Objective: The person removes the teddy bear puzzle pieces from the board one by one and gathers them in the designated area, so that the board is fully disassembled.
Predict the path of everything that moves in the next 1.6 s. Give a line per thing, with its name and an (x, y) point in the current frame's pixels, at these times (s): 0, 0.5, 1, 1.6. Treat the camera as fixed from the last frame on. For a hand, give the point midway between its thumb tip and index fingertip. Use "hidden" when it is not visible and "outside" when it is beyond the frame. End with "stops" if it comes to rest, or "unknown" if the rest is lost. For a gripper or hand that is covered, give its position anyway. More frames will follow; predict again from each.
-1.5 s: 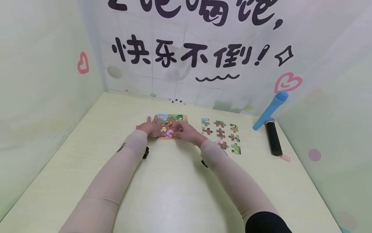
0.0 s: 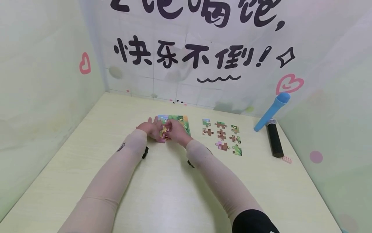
yellow and green corner puzzle piece: (164, 133) (173, 128) (190, 132) (205, 138)
right hand: (165, 130) (176, 127) (192, 130) (207, 137)

